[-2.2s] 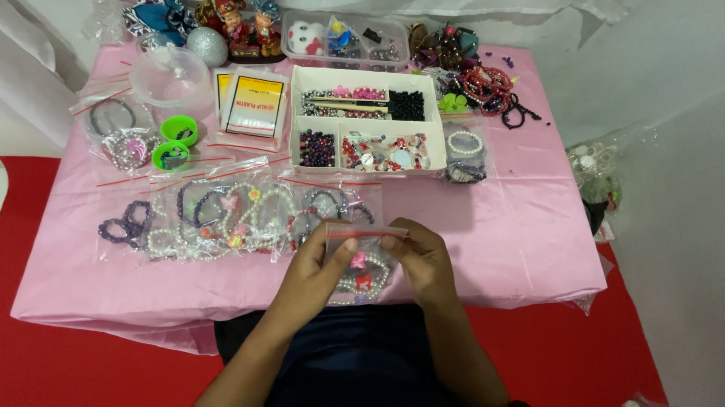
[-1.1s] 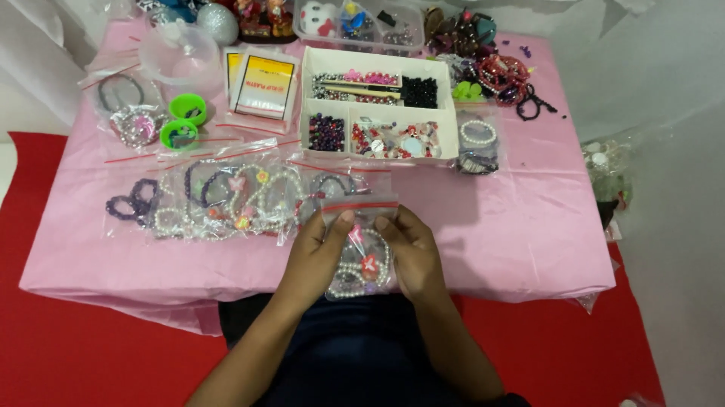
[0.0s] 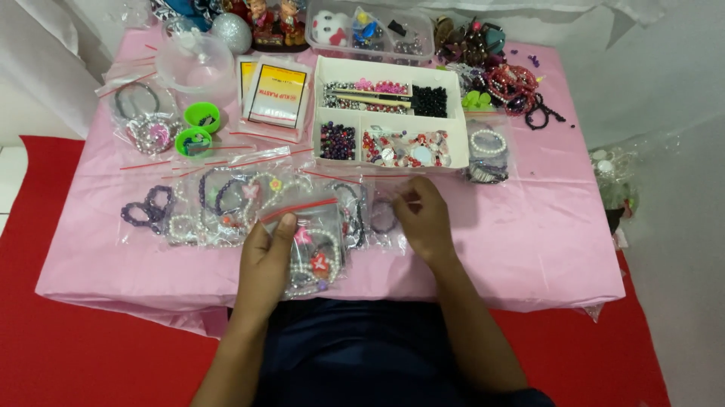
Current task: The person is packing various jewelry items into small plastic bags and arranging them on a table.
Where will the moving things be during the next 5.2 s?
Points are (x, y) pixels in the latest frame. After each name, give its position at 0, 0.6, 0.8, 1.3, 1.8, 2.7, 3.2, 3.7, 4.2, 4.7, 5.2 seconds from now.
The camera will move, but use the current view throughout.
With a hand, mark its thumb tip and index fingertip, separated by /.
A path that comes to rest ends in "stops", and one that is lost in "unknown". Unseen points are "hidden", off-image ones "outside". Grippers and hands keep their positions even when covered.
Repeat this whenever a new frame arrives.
stack of zip bags with white pearl bracelets: (310, 246) (363, 261) (365, 262) (375, 264) (377, 261) (385, 268) (380, 264) (379, 266) (378, 266) (379, 266) (372, 271)
zip bag with dark purple bracelet: (383, 213) (397, 263) (400, 267) (395, 273) (393, 270) (397, 276) (387, 271) (384, 275) (384, 276) (390, 276) (378, 282)
left hand: (286, 232)/(295, 230) (347, 236)/(361, 232) (355, 236)/(370, 231) (367, 237)/(383, 230) (359, 243)/(375, 236) (374, 240)/(385, 230) (369, 234)/(369, 233) (367, 230)/(372, 231) (367, 236)/(373, 228) (364, 235)/(369, 238) (367, 230)/(363, 239)
right hand: (392, 198)/(397, 191) (393, 229)/(400, 223) (391, 229)/(407, 218) (386, 229)/(390, 224) (378, 231)/(381, 218) (400, 233)/(394, 233) (401, 234)/(391, 228) (401, 236)/(395, 234) (401, 235)/(391, 234) (402, 238)/(386, 236) (401, 241)/(384, 238)

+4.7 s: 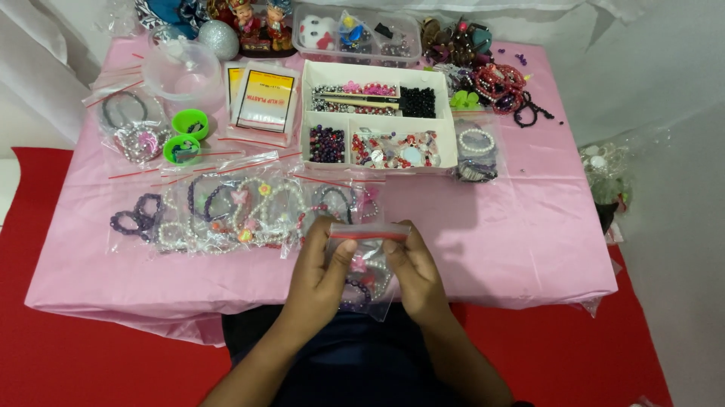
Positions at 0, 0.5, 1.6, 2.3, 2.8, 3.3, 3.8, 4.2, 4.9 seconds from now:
stack of zip bags with white pearl bracelets: (366, 269) (360, 274) (361, 274) (278, 249) (285, 255) (294, 249) (302, 254) (323, 236) (348, 233)
zip bag with dark purple bracelet: (357, 282) (347, 288) (356, 287) (269, 271) (278, 275) (289, 268) (318, 266) (320, 255) (341, 259)
zip bag with pink and silver bracelet: (367, 203) (367, 203) (367, 203) (367, 203) (361, 211) (385, 211) (376, 215) (385, 258) (355, 243)
left hand: (350, 238)/(355, 241) (353, 234)/(349, 242) (355, 249)/(364, 236) (245, 209)/(254, 219) (260, 230)/(267, 231) (274, 217)/(285, 216) (282, 213)/(295, 219) (301, 209)/(310, 211) (337, 211)/(348, 208)
right hand: (388, 240)/(373, 238) (389, 243)/(371, 240) (386, 246)/(380, 244) (406, 195)/(405, 192) (372, 210)/(375, 205) (414, 207)/(415, 180) (419, 201)/(420, 186) (421, 228)/(414, 210) (380, 222)/(387, 208)

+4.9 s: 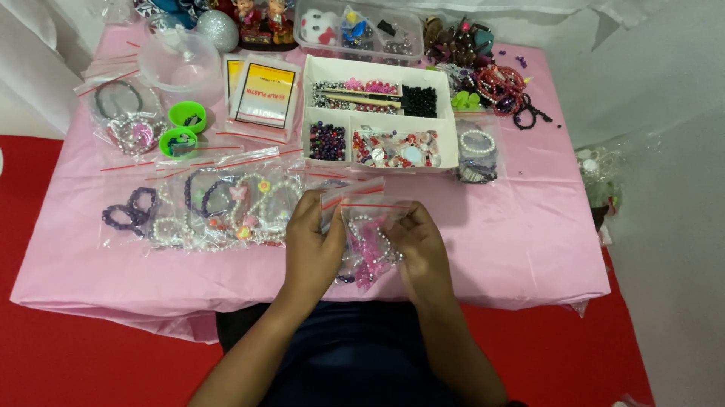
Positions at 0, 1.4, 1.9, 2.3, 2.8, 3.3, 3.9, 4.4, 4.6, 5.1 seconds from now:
stack of zip bags with white pearl bracelets: (351, 232) (359, 234) (358, 245) (363, 244) (373, 247) (377, 244) (376, 248) (384, 254) stops
zip bag with dark purple bracelet: (344, 258) (356, 257) (355, 263) (359, 259) hidden hidden hidden hidden hidden hidden
zip bag with pink and silver bracelet: (372, 243) (380, 242) (378, 247) (378, 245) (375, 251) (379, 251) (378, 257) (390, 265) stops
left hand: (341, 209)/(352, 206) (346, 209)/(355, 207) (348, 218)/(359, 215) (347, 216)/(355, 200) (352, 217)/(369, 206) (365, 218)/(374, 209) (373, 225)/(360, 195) (388, 239)/(387, 212) (377, 242)/(381, 220) (382, 235)/(379, 218)
right hand: (384, 221)/(391, 207) (383, 221)/(397, 206) (376, 228)/(377, 215) (381, 222)/(385, 222) (390, 223)/(393, 211) (384, 211)/(384, 207) (392, 219)/(382, 216) (391, 230)/(381, 227) (392, 229)/(389, 226) (403, 228)/(394, 227)

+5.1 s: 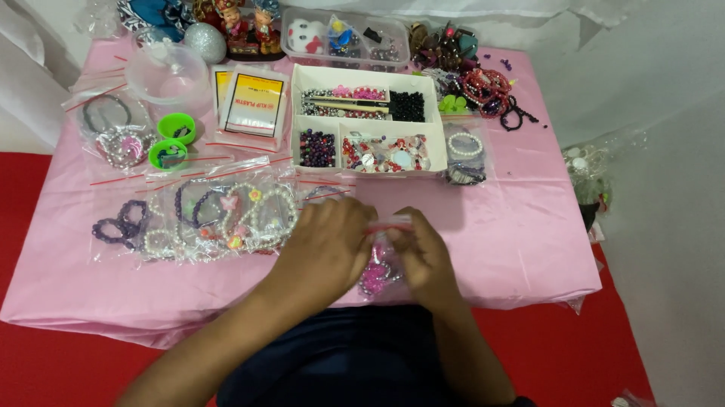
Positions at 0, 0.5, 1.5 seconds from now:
stack of zip bags with white pearl bracelets: (376, 258) (374, 255) (365, 270)
zip bag with pink and silver bracelet: (378, 267) (371, 265) (361, 278)
left hand: (371, 241)/(368, 224) (346, 231)/(356, 225) (374, 258)/(361, 256)
right hand: (391, 233)/(383, 232) (391, 230)/(380, 223) (374, 261)/(378, 251)

